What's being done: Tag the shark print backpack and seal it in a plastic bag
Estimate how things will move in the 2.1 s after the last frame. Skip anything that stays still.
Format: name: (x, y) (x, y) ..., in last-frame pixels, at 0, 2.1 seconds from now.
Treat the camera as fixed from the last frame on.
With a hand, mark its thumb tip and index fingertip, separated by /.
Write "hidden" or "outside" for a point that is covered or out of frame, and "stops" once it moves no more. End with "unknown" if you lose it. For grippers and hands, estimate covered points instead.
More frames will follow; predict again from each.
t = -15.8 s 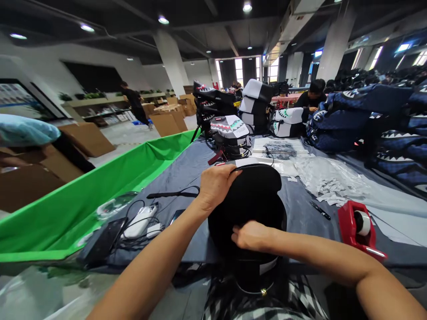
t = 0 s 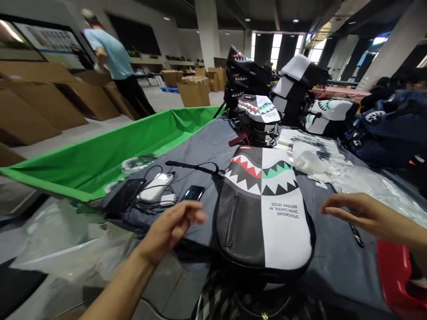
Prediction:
black and white shark print backpack: (263, 206) (274, 206)
left hand: (192, 212)/(208, 214) (274, 251)/(270, 249)

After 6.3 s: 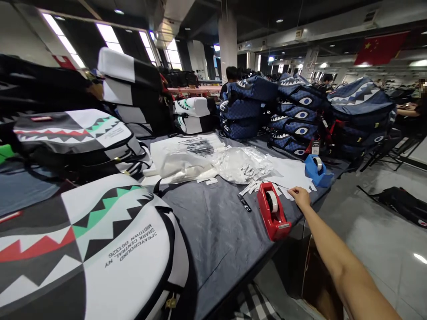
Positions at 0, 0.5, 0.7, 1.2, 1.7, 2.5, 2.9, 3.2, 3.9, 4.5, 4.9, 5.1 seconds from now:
black and white shark print backpack: (87, 253) (87, 253) (87, 253) (87, 253) (87, 253) (87, 253) (87, 253) (87, 253) (87, 253) (87, 253) (124, 258) (116, 257)
translucent white wrapping strip: (294, 188) (300, 186) (307, 190) outside outside outside outside outside outside outside outside outside
right hand: (288, 189)/(290, 193) (307, 179)/(308, 183) (313, 189)/(312, 196) outside outside outside outside (175, 313)/(190, 306) outside outside outside outside

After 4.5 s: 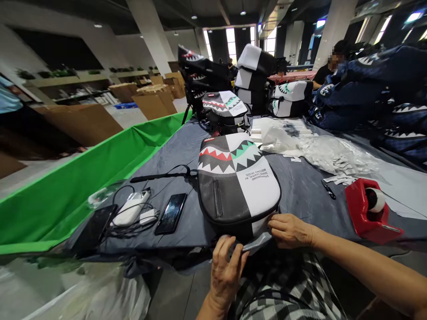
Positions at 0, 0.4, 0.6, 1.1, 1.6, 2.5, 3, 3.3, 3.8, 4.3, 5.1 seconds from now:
black and white shark print backpack: (237, 185) (238, 184) (237, 181) (234, 173) (235, 177) (238, 182) (239, 182) (238, 181) (239, 180) (239, 179) (242, 183)
translucent white wrapping strip: (256, 242) (253, 245) (252, 241) (247, 200) (247, 226) (255, 234) (261, 233) (263, 237) (263, 238) (262, 240) (260, 242)
left hand: (241, 248)/(242, 246) (243, 252)/(241, 252) (240, 244)/(235, 249) (219, 194)/(223, 203) (222, 233)/(235, 223) (242, 243)/(241, 245) (242, 239)/(249, 241) (248, 243)/(248, 245) (253, 248)/(252, 252) (251, 248)/(254, 250) (240, 265)/(250, 259)
right hand: (276, 236)/(275, 238) (269, 233)/(266, 236) (271, 232)/(272, 234) (263, 202)/(271, 195) (267, 237)/(265, 229) (274, 226)/(265, 225) (269, 222)/(269, 222) (268, 223)/(270, 224) (273, 232)/(271, 231) (273, 222)/(271, 228) (281, 225)/(279, 229)

